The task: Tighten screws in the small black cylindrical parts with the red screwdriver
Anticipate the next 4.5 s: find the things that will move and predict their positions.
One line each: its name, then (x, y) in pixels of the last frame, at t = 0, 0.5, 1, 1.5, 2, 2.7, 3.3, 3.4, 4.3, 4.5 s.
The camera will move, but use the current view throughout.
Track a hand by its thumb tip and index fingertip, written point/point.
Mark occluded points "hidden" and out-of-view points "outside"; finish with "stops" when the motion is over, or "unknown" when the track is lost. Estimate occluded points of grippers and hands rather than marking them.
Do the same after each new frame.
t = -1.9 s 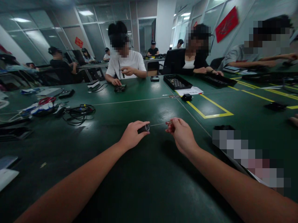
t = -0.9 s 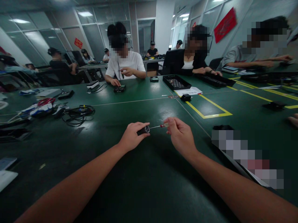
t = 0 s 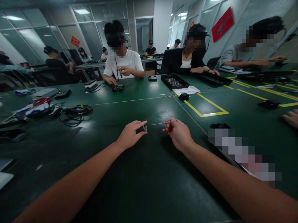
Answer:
right hand: (168, 117)/(169, 122) (166, 117)/(163, 120) (163, 120)/(160, 121) (164, 120)/(163, 121) (163, 121)/(162, 122) (163, 122)/(162, 122) (163, 122)/(163, 122) (163, 122)/(162, 122) (166, 118)/(161, 123) (165, 119)/(161, 119)

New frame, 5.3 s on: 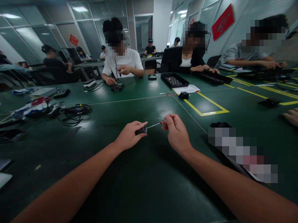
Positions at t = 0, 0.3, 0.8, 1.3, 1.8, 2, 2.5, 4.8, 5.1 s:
red screwdriver: (162, 123) (160, 123) (162, 123) (158, 125) (169, 114) (170, 114) (168, 116) (163, 121) (163, 121)
small black cylindrical connector body: (142, 131) (142, 131) (142, 131) (141, 130) (145, 131) hidden hidden hidden (28, 137)
small round metal connector insert: hidden hidden hidden (146, 130) (167, 138) (167, 138) hidden hidden hidden
left hand: (145, 134)/(149, 122) (145, 134)/(149, 123) (146, 134)/(149, 124) (144, 132)/(147, 125) (148, 134)/(150, 129) (163, 145)/(160, 142) (166, 145)/(163, 140) unknown
right hand: (167, 116)/(164, 120) (166, 116)/(163, 120) (165, 116)/(163, 121) (161, 121)/(158, 123) (176, 113)/(172, 113) (178, 113)/(173, 113) (175, 115)/(171, 114) (167, 117)/(164, 118) (167, 118)/(164, 119)

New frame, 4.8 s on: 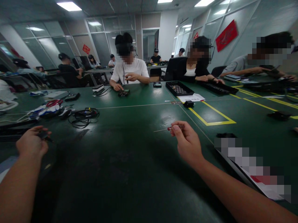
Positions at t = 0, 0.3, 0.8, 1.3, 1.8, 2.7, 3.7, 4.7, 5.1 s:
red screwdriver: (169, 128) (169, 129) (169, 129) (168, 130) (168, 129) (169, 131) (166, 129) (165, 134) (166, 130)
small black cylindrical connector body: hidden (42, 135) (42, 135) (44, 136) (57, 131) (149, 141) (146, 135) stops
right hand: (173, 125)/(171, 126) (173, 126)/(171, 127) (173, 126)/(170, 127) (172, 127)/(169, 127) (170, 127)/(170, 125) (168, 128)/(168, 130) (169, 126)/(167, 128) (171, 127)/(165, 133) (172, 126)/(168, 126)

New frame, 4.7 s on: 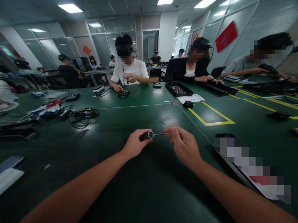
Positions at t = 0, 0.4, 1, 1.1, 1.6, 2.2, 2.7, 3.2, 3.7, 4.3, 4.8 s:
right hand: (170, 127)/(164, 133) (171, 126)/(167, 126) (170, 126)/(166, 127) (170, 125)/(165, 130) (170, 126)/(164, 129) (169, 127)/(165, 125) (169, 127)/(165, 126) (169, 126)/(164, 126) (169, 127)/(165, 125) (174, 123)/(172, 129) (170, 125)/(167, 127)

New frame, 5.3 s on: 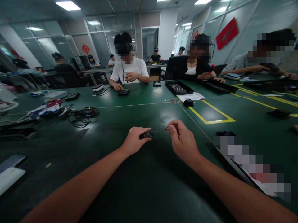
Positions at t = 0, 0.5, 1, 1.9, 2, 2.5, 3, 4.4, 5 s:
red screwdriver: (166, 128) (169, 125) (170, 124) (167, 125) (166, 126) (166, 127) (165, 127) hidden (155, 127)
small black cylindrical connector body: (146, 134) (146, 132) (155, 140) (102, 129) (91, 129) (46, 136) (48, 134) hidden (50, 135)
small round metal connector insert: (152, 133) (160, 142) hidden hidden hidden hidden hidden hidden hidden
left hand: (150, 139)/(152, 130) (148, 136)/(150, 126) (160, 144)/(160, 140) (111, 120)/(112, 120) (97, 119)/(99, 119) (47, 132)/(44, 130) (51, 131)/(48, 127) unknown
right hand: (169, 125)/(167, 128) (174, 123)/(170, 123) (175, 123)/(172, 122) (172, 125)/(168, 124) (171, 125)/(168, 124) (170, 125)/(167, 125) (170, 126)/(166, 126) (158, 133)/(156, 125) (154, 139)/(153, 128)

